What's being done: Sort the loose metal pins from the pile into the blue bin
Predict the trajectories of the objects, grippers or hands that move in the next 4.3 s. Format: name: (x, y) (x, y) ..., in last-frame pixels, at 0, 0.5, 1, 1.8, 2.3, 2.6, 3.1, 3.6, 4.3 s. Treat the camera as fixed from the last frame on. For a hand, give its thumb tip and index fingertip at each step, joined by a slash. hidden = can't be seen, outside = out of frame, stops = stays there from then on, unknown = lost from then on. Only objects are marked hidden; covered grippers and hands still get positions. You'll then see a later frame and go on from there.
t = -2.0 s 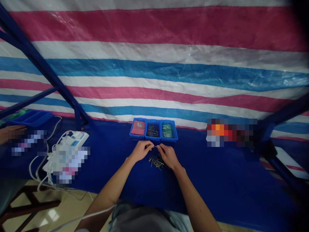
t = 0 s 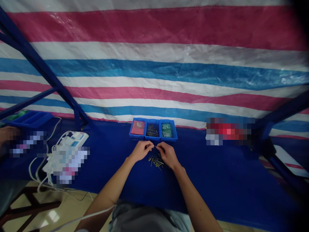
left hand: (154, 145)/(153, 149) (155, 148)/(154, 151) (154, 146)/(155, 150) (154, 145)/(155, 147) (145, 137)/(145, 136) (146, 137)/(145, 136) (151, 142)/(151, 141) (153, 144)/(153, 144) (153, 145)/(154, 145)
right hand: (158, 147)/(156, 149) (156, 148)/(156, 150) (158, 146)/(156, 149) (160, 145)/(158, 146) (159, 145)/(158, 145) (159, 145)/(158, 146) (160, 151)/(161, 152) (161, 154)/(161, 154) (159, 151)/(159, 151)

